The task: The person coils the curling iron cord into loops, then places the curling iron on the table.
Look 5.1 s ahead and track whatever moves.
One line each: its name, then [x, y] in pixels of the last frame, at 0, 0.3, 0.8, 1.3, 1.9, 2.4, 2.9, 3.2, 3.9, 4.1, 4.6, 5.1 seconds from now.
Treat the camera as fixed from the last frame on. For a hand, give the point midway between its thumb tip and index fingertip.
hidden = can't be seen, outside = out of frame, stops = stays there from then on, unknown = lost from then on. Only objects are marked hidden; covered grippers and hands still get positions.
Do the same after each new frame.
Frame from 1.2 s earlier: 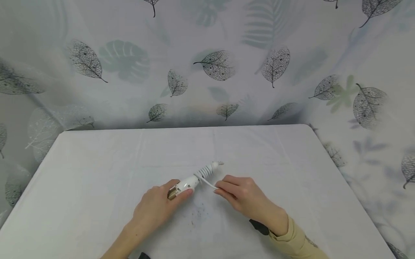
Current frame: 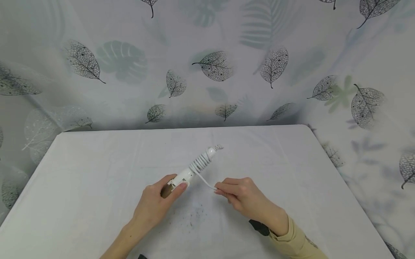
white curling iron with cord: [185, 176] [186, 176] [185, 175] [190, 181] [200, 195] [206, 211] [207, 220] [207, 220] [208, 222] [207, 222] [203, 216] [195, 197]
left hand: [186, 182] [186, 182] [185, 181] [189, 187] [197, 201] [203, 216] [205, 225] [203, 227] [205, 227] [205, 227] [203, 223] [196, 204]
right hand: [218, 194] [218, 193] [222, 188] [219, 190] [224, 183] [218, 186] [218, 186] [220, 184] [224, 179] [224, 181] [223, 186] [221, 190]

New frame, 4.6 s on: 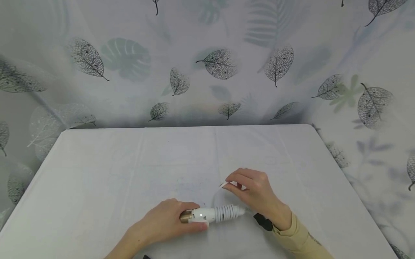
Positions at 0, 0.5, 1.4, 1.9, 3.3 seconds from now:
white curling iron with cord: [206, 215] [198, 196] [195, 184] [201, 192] [202, 216]
left hand: [206, 222] [199, 203] [197, 191] [200, 198] [198, 217]
right hand: [226, 186] [224, 189] [214, 201] [217, 201] [218, 197]

